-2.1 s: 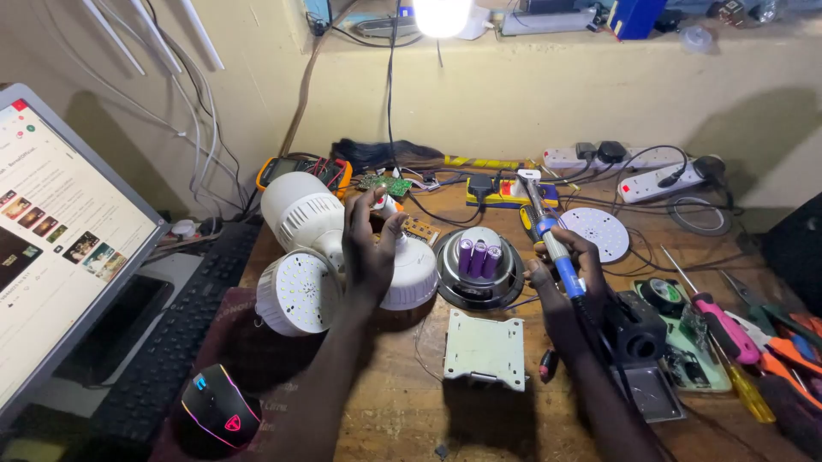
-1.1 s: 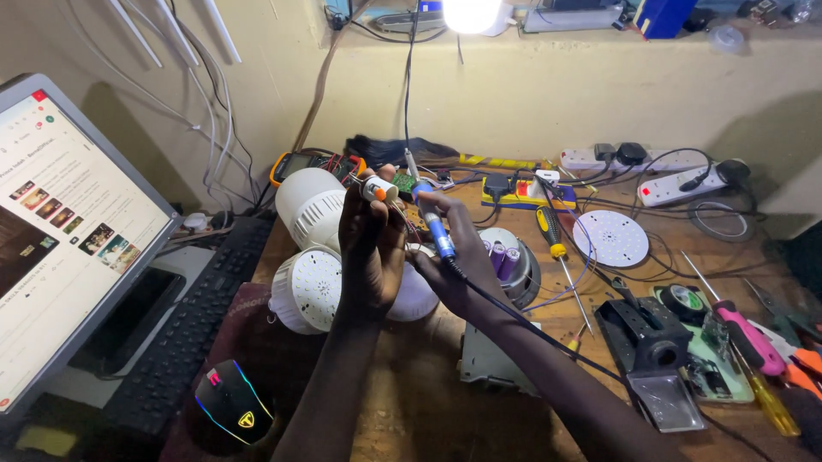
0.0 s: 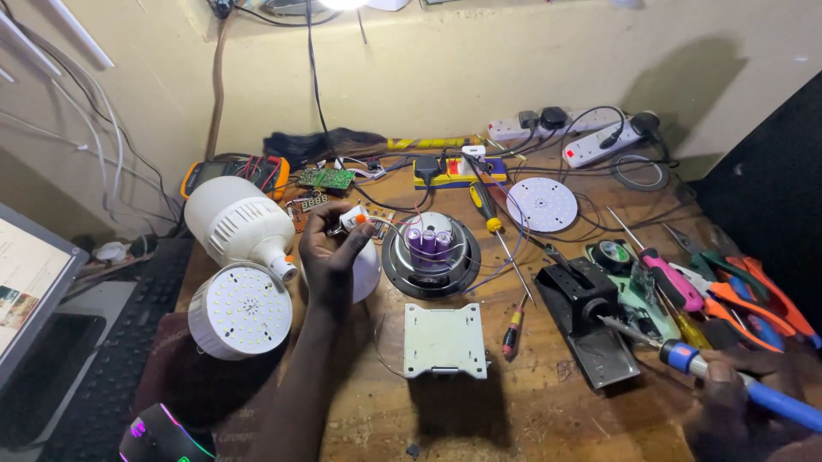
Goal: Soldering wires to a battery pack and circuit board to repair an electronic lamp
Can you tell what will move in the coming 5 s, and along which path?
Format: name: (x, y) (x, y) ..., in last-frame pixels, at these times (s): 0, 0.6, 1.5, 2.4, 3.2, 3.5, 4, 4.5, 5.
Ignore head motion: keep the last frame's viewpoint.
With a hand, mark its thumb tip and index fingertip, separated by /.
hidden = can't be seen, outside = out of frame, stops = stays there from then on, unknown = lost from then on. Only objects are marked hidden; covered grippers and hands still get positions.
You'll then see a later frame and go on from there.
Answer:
blue and grey soldering iron: (691, 362) (612, 327) (610, 345) stops
small white and orange wired component: (355, 219) (327, 224) (295, 230) (346, 282) hidden hidden hidden hidden hidden
thin purple lead wire: (519, 252) (519, 252) (519, 252) (505, 209) (493, 206) (496, 211) (499, 210) (498, 207) (500, 204)
left hand: (369, 225)/(347, 209) (338, 237)/(316, 209) (314, 230)/(289, 220) (366, 279)/(356, 261) (398, 264)/(394, 253) (383, 283)/(388, 265) (402, 317)/(391, 318) (396, 326)/(390, 324) (385, 324)/(388, 314)
right hand: (717, 363)/(709, 362) (602, 329)/(595, 337) (348, 333)/(331, 325) (493, 256)/(484, 241) (463, 243)/(460, 236) (463, 252)/(463, 245) (469, 246)/(468, 238) stops

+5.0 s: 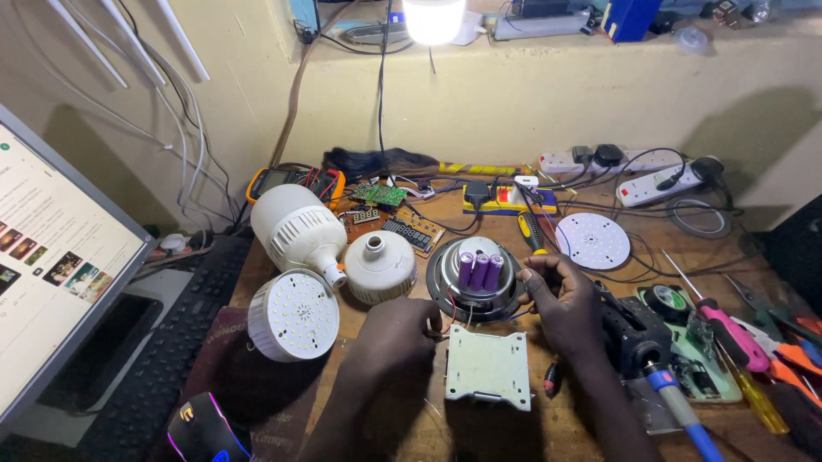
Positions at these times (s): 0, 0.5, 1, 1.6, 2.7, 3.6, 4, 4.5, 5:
thin purple lead wire: (560, 235) (557, 235) (515, 268) (525, 264) (578, 265) (578, 260) (586, 270) (589, 259) (582, 246)
silver solder wire: hidden hidden hidden hidden hidden hidden hidden (639, 414) (597, 396)
left hand: (432, 341)/(435, 331) (421, 282)/(434, 270) (474, 286)/(465, 269) (507, 278)/(496, 267) (544, 270)/(569, 277) (571, 288)/(586, 298) (583, 297)/(600, 308) (589, 291)/(581, 277) (564, 271)/(569, 259)
right hand: (529, 272)/(527, 263) (533, 272)/(527, 263) (508, 291)/(509, 280) (510, 288)/(505, 277) (565, 305)/(553, 291) (615, 370)/(607, 349) (606, 312)/(603, 298) (661, 249)/(659, 242) (569, 272)/(569, 267)

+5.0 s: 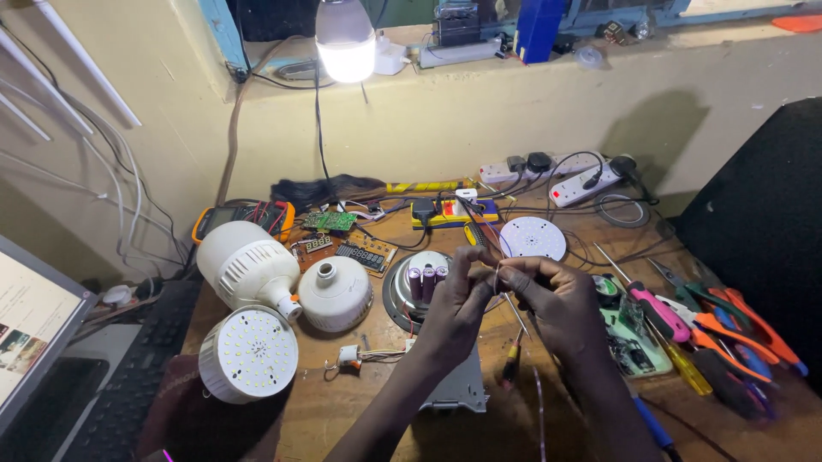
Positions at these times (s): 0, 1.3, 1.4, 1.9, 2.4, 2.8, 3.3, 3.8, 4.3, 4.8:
blue and grey soldering iron: (638, 404) (638, 404) (638, 404) (669, 346) (643, 271) hidden (548, 239) (564, 234) (528, 239) (514, 252)
thin purple lead wire: (505, 250) (513, 266) (514, 268) (515, 267) (510, 268) (506, 254) (506, 248) (509, 248) (503, 257) (502, 254)
silver solder wire: (537, 385) hidden hidden hidden hidden hidden (486, 249) (468, 249) (440, 246) (453, 248)
left hand: (493, 275)/(496, 263) (488, 252)/(487, 258) (488, 251)/(487, 262) (493, 256)/(495, 270) (486, 251)/(488, 259) (484, 248)/(487, 259) (496, 255)/(498, 264) (491, 250)/(487, 260) (470, 240)/(473, 252) (486, 248)/(481, 255)
right hand: (501, 275)/(501, 270) (609, 364)/(604, 363) (616, 360)/(615, 362) (689, 343)/(673, 348) (699, 284)/(674, 292) (615, 265)/(640, 258) (518, 275)/(557, 265) (528, 287)/(569, 267) (594, 316)/(602, 301) (609, 325)/(604, 316)

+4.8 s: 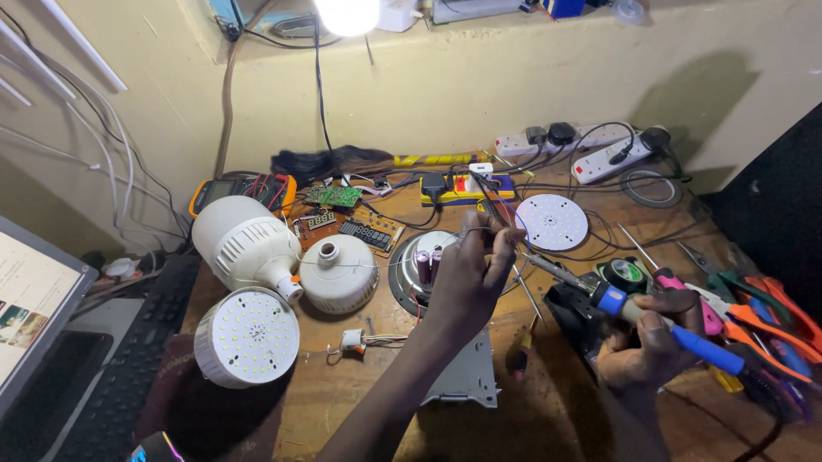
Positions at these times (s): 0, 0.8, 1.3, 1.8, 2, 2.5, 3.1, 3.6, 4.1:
silver solder wire: (469, 231) (465, 236) (459, 241) (448, 248) (441, 251) (432, 259) (425, 270) stops
left hand: (507, 232)/(501, 239) (509, 247)/(501, 251) (516, 252)/(507, 254) (514, 255)/(509, 255) (515, 256)/(509, 257) (519, 260)/(511, 260) (518, 267)/(516, 263) (516, 269)/(518, 264) (516, 272)/(524, 265)
right hand: (647, 324)/(645, 315) (664, 299)/(644, 297) stops

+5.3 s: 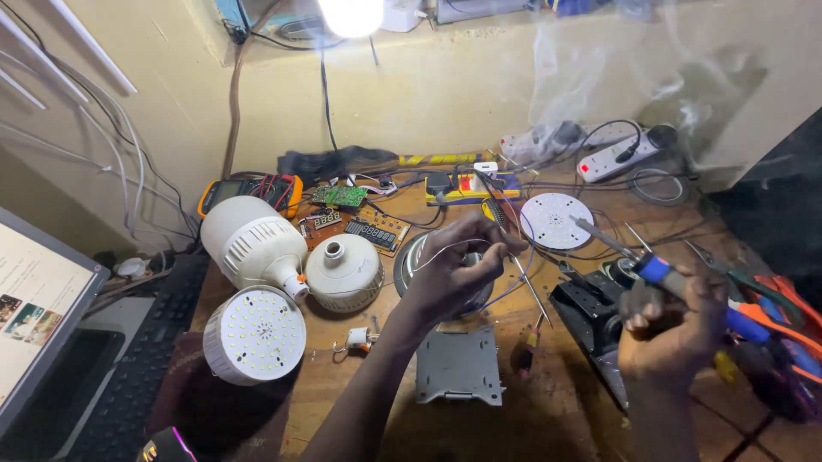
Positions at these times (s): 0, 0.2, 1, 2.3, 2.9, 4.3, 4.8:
blue and grey soldering iron: (664, 276) (610, 243) (510, 257) (595, 245) (597, 247) (607, 270) (628, 272)
thin purple lead wire: (529, 257) (527, 268) hidden (540, 233) stops
silver solder wire: (426, 261) (403, 253) (377, 226) (424, 277) (432, 267) (446, 285) (448, 281)
left hand: (502, 248)/(497, 252) (490, 234)/(480, 244) (456, 207)/(452, 218) (502, 260)/(497, 255) (511, 247)/(508, 256) (526, 255)/(521, 259) (524, 255)/(521, 258)
right hand: (685, 281)/(676, 278) (594, 257)/(606, 231) (494, 308)/(497, 260) (530, 274)/(588, 246) (536, 284)/(595, 254) (548, 289)/(608, 286) (562, 301)/(628, 286)

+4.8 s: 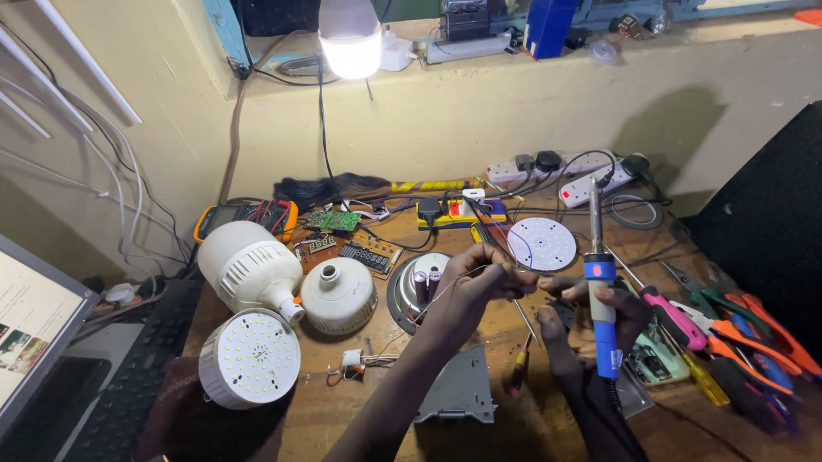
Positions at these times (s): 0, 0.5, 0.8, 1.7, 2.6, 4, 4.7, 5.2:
blue and grey soldering iron: (600, 281) (642, 308) (634, 313) (581, 278) (616, 315) (609, 302) (602, 284) (601, 291)
silver solder wire: (439, 294) (431, 293) (432, 297) (446, 312) (428, 307) (430, 308) (418, 305) (411, 308)
left hand: (508, 268)/(505, 271) (499, 269)/(497, 273) (505, 279)/(499, 283) (522, 292)/(513, 294) (492, 275)/(489, 279) (493, 290)/(484, 285) (477, 281)/(472, 275) (474, 279)/(470, 274)
right hand: (544, 309)/(600, 293) (680, 318)/(655, 307) (677, 315)/(649, 309) (539, 304)/(579, 291) (647, 320)/(650, 313) (637, 294)/(623, 302) (613, 284)/(620, 283) (616, 285)/(610, 290)

